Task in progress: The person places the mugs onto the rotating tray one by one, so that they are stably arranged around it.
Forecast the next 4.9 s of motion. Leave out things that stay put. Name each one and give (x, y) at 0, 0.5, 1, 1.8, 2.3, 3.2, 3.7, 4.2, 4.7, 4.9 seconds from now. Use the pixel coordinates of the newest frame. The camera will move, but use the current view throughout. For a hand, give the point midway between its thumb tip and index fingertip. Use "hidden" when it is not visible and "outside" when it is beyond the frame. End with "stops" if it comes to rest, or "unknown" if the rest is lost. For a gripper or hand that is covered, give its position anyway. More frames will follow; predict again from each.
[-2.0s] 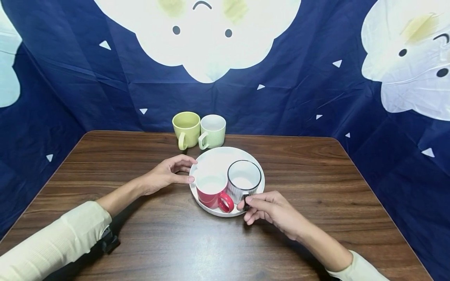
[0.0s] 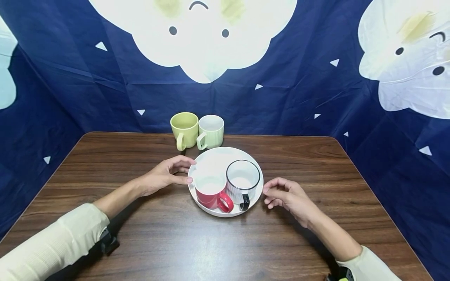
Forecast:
left hand: (187, 173) (187, 173) (186, 167) (183, 163) (183, 164) (181, 160) (173, 154) (167, 145) (171, 141) (174, 140)
right hand: (257, 192) (254, 192) (254, 190) (254, 172) (252, 167) (257, 176) (256, 174) (257, 172) (255, 177) (255, 178)

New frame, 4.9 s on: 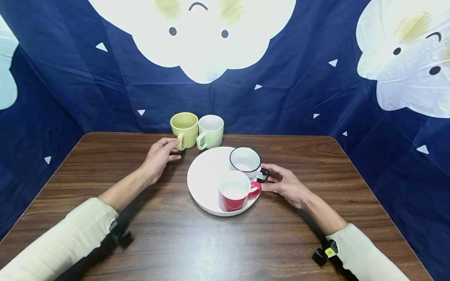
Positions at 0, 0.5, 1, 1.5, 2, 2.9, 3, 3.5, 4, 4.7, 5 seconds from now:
yellow-green mug: (185, 130) (185, 130) (185, 129) (184, 131) (183, 133) (176, 138) (176, 139) (178, 142) (177, 143) (178, 140) (177, 139)
left hand: (174, 140) (179, 140) (178, 140) (172, 140) (164, 142) (154, 145) (154, 147) (154, 151) stops

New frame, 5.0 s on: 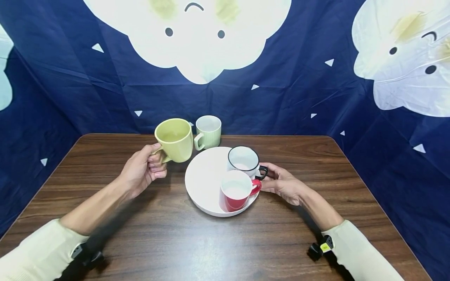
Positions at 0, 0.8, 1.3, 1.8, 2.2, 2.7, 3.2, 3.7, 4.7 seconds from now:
yellow-green mug: (174, 140) (182, 143) (187, 148) (189, 153) (194, 157) (197, 161) (200, 166) (203, 172) (205, 177)
left hand: (147, 152) (153, 156) (156, 161) (159, 165) (163, 170) (166, 173) (169, 176) (173, 181) (186, 195)

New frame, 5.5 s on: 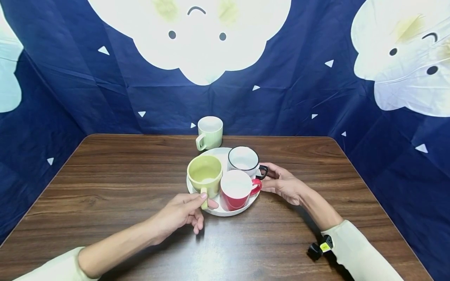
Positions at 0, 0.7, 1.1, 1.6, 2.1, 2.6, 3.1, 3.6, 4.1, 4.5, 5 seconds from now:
left hand: (206, 204) (208, 200) (204, 200) (198, 198) (182, 188) (169, 164) (173, 149) (181, 145) (186, 142) (190, 137) (194, 140)
right hand: (252, 176) (251, 176) (251, 177) (253, 175) (256, 178) (255, 187) (251, 188) (253, 185) (255, 180) (255, 177) (254, 173)

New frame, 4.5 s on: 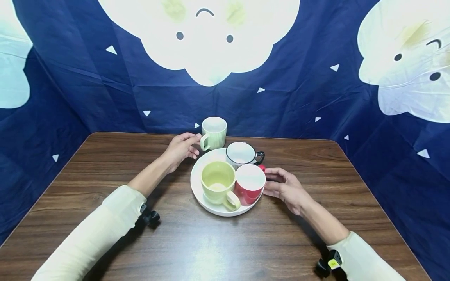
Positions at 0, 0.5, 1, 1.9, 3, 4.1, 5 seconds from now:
pale green ribbed mug: (214, 133) (214, 133) (214, 133) (215, 132) (214, 133) (212, 135) (206, 136)
left hand: (194, 138) (198, 140) (199, 139) (200, 140) (196, 141) (192, 139) (183, 138)

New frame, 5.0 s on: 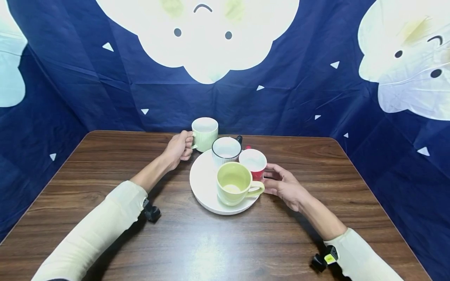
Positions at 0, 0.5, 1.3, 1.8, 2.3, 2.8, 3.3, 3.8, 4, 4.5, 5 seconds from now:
pale green ribbed mug: (205, 134) (199, 132) (192, 139) (190, 145) (193, 150) (195, 156) (198, 160) (202, 169) (203, 172) stops
left hand: (182, 136) (174, 137) (164, 145) (161, 153) (163, 160) (170, 167) (172, 172) (176, 181) (178, 184) (185, 189) (190, 188)

